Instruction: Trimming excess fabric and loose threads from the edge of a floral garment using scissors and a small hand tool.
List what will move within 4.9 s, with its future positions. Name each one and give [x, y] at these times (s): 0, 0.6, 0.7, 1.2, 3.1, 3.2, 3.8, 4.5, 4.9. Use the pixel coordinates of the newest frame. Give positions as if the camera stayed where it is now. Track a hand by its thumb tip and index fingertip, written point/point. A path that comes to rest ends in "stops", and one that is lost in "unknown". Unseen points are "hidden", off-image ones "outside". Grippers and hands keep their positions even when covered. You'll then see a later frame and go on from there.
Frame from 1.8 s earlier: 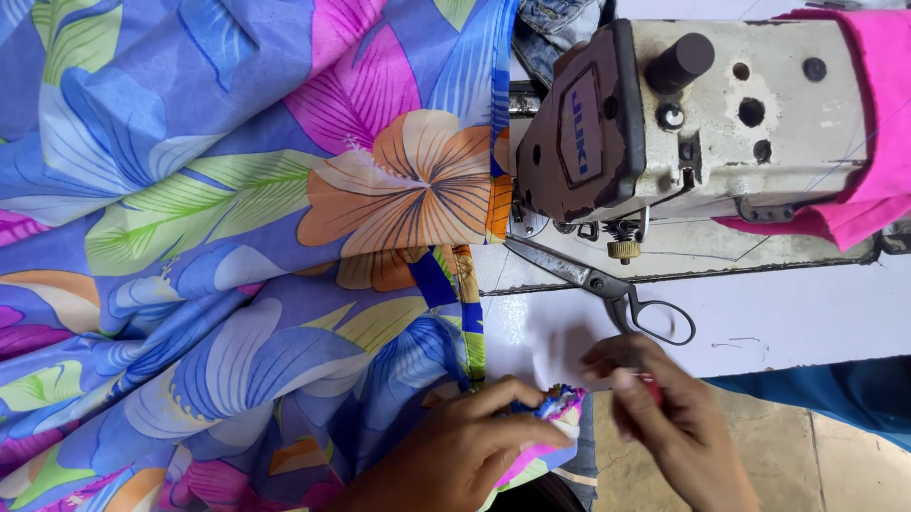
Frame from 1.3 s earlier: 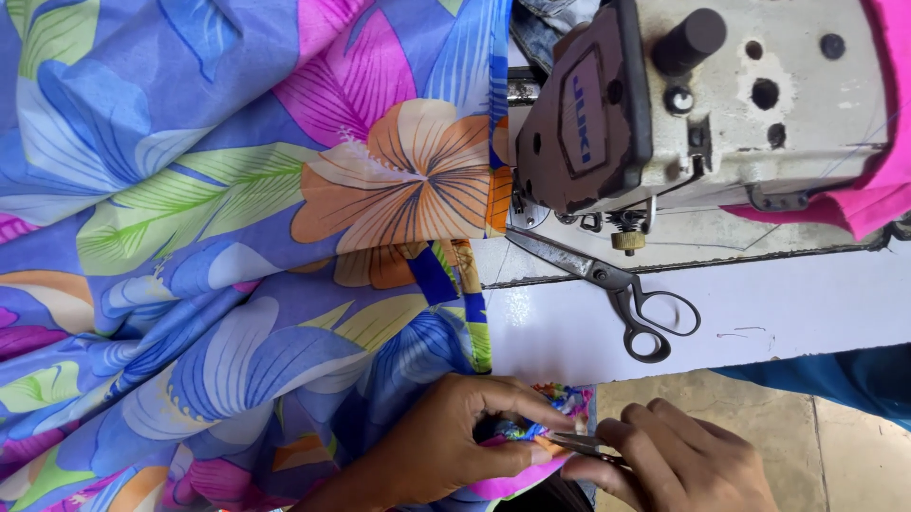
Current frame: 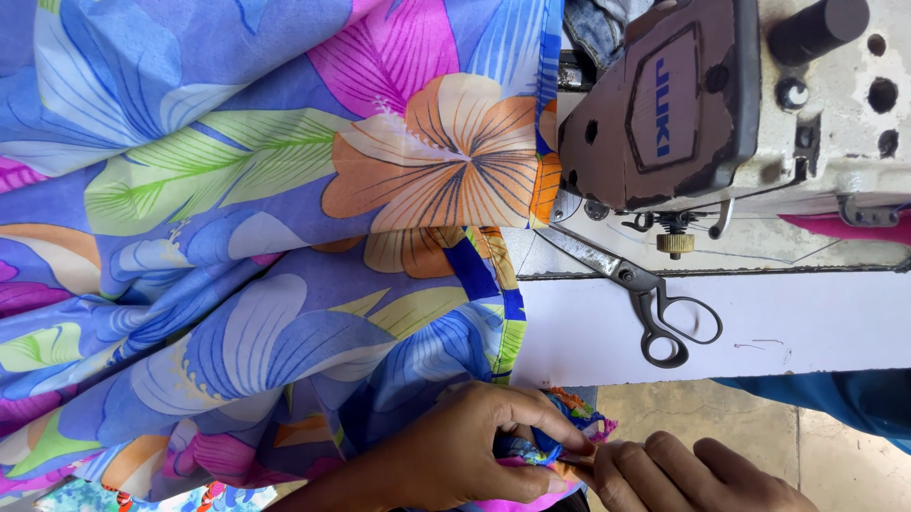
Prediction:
blue floral garment: [270, 245] [273, 246] [273, 245] [273, 243] [164, 206] [200, 178] [238, 210] [247, 208] [254, 206]
red-handled thread snips: [581, 462] [578, 468] [578, 469] [580, 471] [576, 400] [599, 397] [603, 413] [613, 424] [587, 444]
left hand: [541, 484]/[587, 451] [541, 490]/[589, 458] [545, 495]/[589, 457] [556, 499]/[588, 453] [339, 384]/[357, 365] [421, 279]/[413, 250] [550, 393]/[553, 375] [533, 402]/[525, 426] [550, 395]/[531, 425]
right hand: [611, 440]/[640, 464] [617, 450]/[625, 455] [619, 456]/[625, 456] [614, 456]/[640, 473] [528, 414]/[545, 412] [556, 388]/[560, 393] [561, 401]/[558, 395] [586, 407]/[576, 417] [599, 422]/[552, 463]

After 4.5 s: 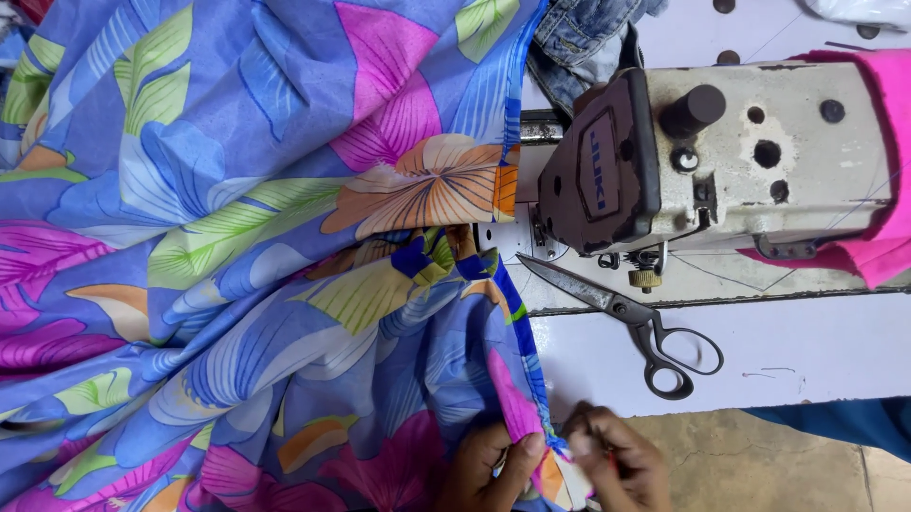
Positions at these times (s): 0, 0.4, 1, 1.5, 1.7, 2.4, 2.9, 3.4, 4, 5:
blue floral garment: [273, 267] [278, 266] [275, 258] [280, 253] [283, 253] stops
red-handled thread snips: [609, 458] [596, 481] [582, 479] [569, 477] [568, 475] [571, 481] [602, 453] [590, 448] [591, 439] [583, 481]
left hand: [532, 438]/[528, 462] [544, 429]/[530, 460] [536, 428]/[534, 449] [536, 431]/[531, 454] [537, 431]/[530, 454] [541, 440]/[546, 448] [537, 427]/[530, 447] [537, 440]/[543, 446] [531, 440]/[537, 448] [548, 440]/[556, 438]
right hand: [581, 441]/[575, 452] [606, 458]/[562, 502] unknown

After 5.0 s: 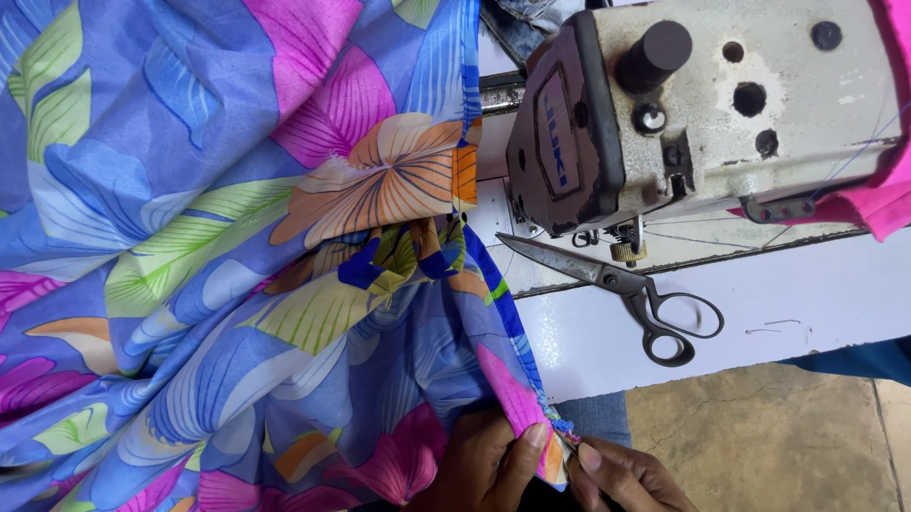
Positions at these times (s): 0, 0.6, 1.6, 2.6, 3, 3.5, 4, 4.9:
red-handled thread snips: [581, 464] [575, 461] [575, 464] [571, 415] [594, 399] [567, 456] [563, 451] [577, 407]
left hand: [537, 430]/[547, 424] [541, 435]/[549, 429] [542, 432]/[550, 428] [520, 419]/[523, 430] [515, 412]/[505, 438] [519, 416]/[522, 433] [521, 417]/[534, 424] [512, 403]/[501, 426]
right hand: [580, 445]/[594, 505] [576, 440]/[588, 503] [576, 445]/[596, 502] [537, 406]/[539, 411] [592, 416]/[560, 421] [563, 428]/[558, 475] [559, 422]/[557, 469] [530, 401]/[531, 389]

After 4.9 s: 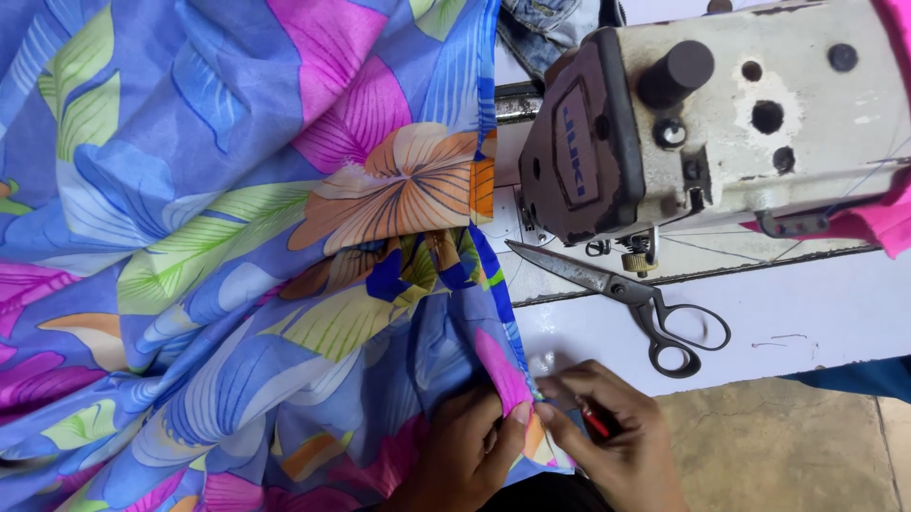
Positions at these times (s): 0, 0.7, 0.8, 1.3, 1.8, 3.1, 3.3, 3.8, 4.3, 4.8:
blue floral garment: [251, 265] [256, 264] [254, 265] [258, 266] [263, 265] [316, 249] [319, 245] [251, 257] stops
red-handled thread snips: [588, 415] [570, 420] [570, 419] [580, 457] [572, 450] [548, 435] [557, 442] [607, 412] [575, 416] [635, 428]
left hand: [522, 409]/[511, 431] [517, 412]/[532, 397] [518, 408]/[540, 406] [527, 401]/[536, 416] [533, 403]/[540, 421] [526, 405]/[544, 408] [532, 411]/[542, 403] [515, 392]/[522, 398] [520, 405]/[530, 407] [523, 403]/[531, 390]
right hand: [541, 407]/[541, 396] [537, 409]/[535, 414] [536, 408]/[536, 416] [592, 445]/[569, 485] [573, 427]/[565, 478] [551, 423]/[563, 475] [558, 431]/[570, 482] [581, 419]/[579, 401] [541, 403]/[537, 409] [612, 432]/[593, 434]

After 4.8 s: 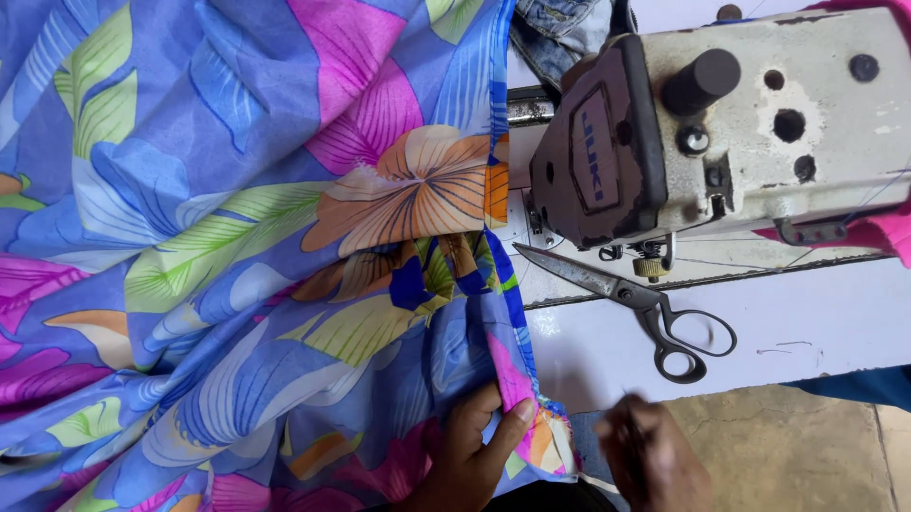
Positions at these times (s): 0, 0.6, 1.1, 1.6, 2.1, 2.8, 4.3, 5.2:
red-handled thread snips: [635, 434] [565, 450] [566, 450] [563, 451] [599, 445] [587, 430] [576, 454] [580, 459]
left hand: [524, 408]/[532, 395] [532, 408]/[536, 429] [532, 410]/[533, 431] [532, 409]/[530, 431] [534, 412]/[532, 432] [538, 419]/[541, 438] [540, 414]/[549, 424] [541, 406]/[550, 418]
right hand: [611, 438]/[593, 440] [571, 426]/[560, 481] [570, 425]/[562, 476] [560, 429]/[573, 478] [595, 430]/[595, 466] [554, 417]/[559, 420] [577, 428]/[575, 488] [585, 433]/[582, 487]

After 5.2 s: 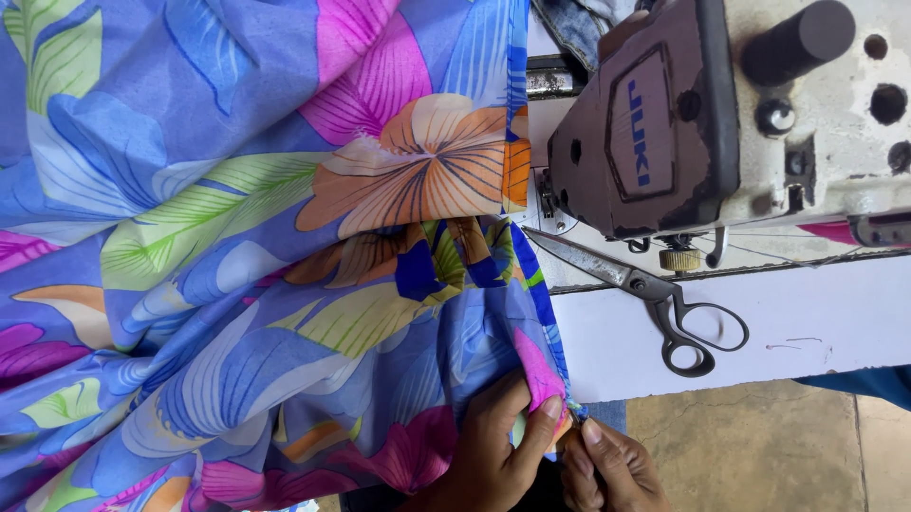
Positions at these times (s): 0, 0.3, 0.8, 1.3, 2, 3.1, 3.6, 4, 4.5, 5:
red-handled thread snips: [584, 449] [583, 444] [584, 439] [618, 411] [609, 387] [588, 448] [584, 445] [589, 448] [573, 456] [617, 439]
left hand: [551, 399]/[559, 411] [554, 398]/[560, 407] [557, 402]/[561, 413] [553, 398]/[562, 402] [546, 402]/[569, 381] [551, 405]/[561, 416] [556, 408]/[562, 425] [557, 404]/[560, 405] [557, 395]/[540, 430] [552, 397]/[551, 404]
right hand: [590, 424]/[585, 478] [589, 416]/[577, 466] [587, 409]/[575, 458] [571, 404]/[566, 390] [572, 390]/[563, 398] [597, 428]/[572, 478] [587, 420]/[572, 469] [591, 424]/[592, 498] [575, 431]/[569, 491] [560, 424]/[571, 398]

